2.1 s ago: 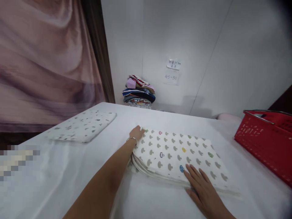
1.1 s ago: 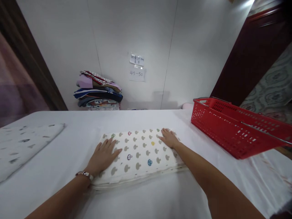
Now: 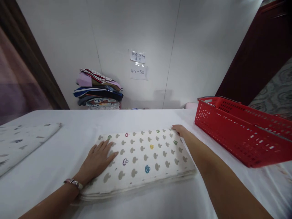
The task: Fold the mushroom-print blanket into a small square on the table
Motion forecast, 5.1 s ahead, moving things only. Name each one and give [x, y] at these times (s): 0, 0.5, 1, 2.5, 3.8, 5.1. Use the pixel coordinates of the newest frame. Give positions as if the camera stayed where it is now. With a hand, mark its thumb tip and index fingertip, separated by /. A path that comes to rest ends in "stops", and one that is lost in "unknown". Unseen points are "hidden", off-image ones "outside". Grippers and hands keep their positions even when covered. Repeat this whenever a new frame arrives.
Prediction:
left hand: [114, 155]/[113, 145] [115, 155]/[113, 144] [115, 155]/[113, 144] [127, 193]/[129, 184] [128, 188]/[129, 184] [130, 192]/[132, 184]
right hand: [171, 127]/[171, 126] [170, 127]/[170, 123] [153, 139]/[153, 131] [191, 172]/[184, 164] [189, 171]/[183, 166] [190, 172]/[184, 168]

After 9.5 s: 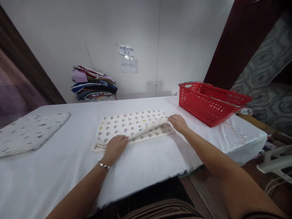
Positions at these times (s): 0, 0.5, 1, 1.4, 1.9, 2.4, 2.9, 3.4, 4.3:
left hand: [128, 141]/[129, 140] [129, 143]/[129, 142] [118, 146]/[119, 145] [159, 140]/[161, 134] [162, 142]/[164, 133] [164, 145]/[164, 133] unknown
right hand: [170, 124]/[168, 124] [172, 132]/[168, 131] [174, 134]/[168, 131] [174, 133]/[168, 133] [161, 113]/[163, 112] [158, 111]/[160, 110] [155, 122]/[154, 118] [156, 128]/[154, 123] [152, 127]/[152, 122]

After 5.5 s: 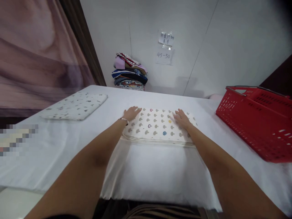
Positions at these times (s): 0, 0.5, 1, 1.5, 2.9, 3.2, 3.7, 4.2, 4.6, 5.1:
left hand: [141, 111]/[140, 110] [153, 139]/[152, 138] [152, 138]/[151, 139] [151, 137]/[149, 140] [151, 138]/[150, 140] [151, 143]/[149, 143] [150, 137]/[149, 139] [150, 137]/[148, 139] [148, 140]/[147, 143] [148, 141]/[147, 143]
right hand: [174, 116]/[174, 113] [172, 140]/[169, 139] [173, 139]/[171, 142] [173, 140]/[171, 142] [173, 140]/[170, 141] [171, 143]/[169, 141] [172, 140]/[169, 140] [172, 140]/[169, 139] [171, 141]/[168, 141] [170, 142]/[168, 143]

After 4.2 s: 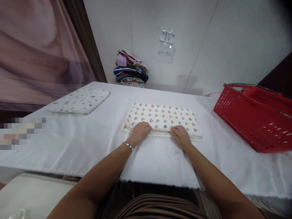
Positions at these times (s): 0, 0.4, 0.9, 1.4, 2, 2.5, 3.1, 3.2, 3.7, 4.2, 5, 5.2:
left hand: [152, 129]/[150, 131] [150, 132]/[149, 135] [149, 133]/[149, 135] stops
right hand: [172, 132]/[169, 131] [171, 133]/[168, 134] [170, 134]/[168, 135] [170, 135]/[167, 134] [171, 133]/[168, 133] [179, 133]/[175, 130] [199, 131]/[202, 139] [198, 132]/[202, 139] [200, 134]/[202, 138] [200, 134]/[200, 135] [195, 134]/[191, 135] [197, 136]/[194, 136]

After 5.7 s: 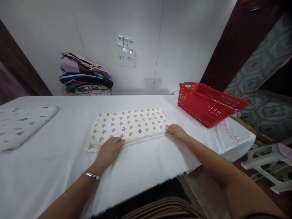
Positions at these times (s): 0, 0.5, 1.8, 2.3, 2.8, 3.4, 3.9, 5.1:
white mushroom-print blanket: [130, 127] [130, 127] [130, 126] [130, 126] [131, 127] [134, 127] [136, 129] [135, 130]
left hand: [122, 144]/[125, 142] [122, 145]/[125, 142] [122, 144]/[125, 142] [122, 145]/[125, 143] [121, 144]/[125, 143] [120, 147]/[124, 147] [118, 141]/[121, 144] [116, 118]/[110, 115]
right hand: [168, 132]/[167, 133] [170, 133]/[167, 133] [170, 132]/[167, 131] [171, 132]/[168, 131] [173, 132]/[168, 130] [158, 129]/[158, 124] [148, 118]/[149, 113] unknown

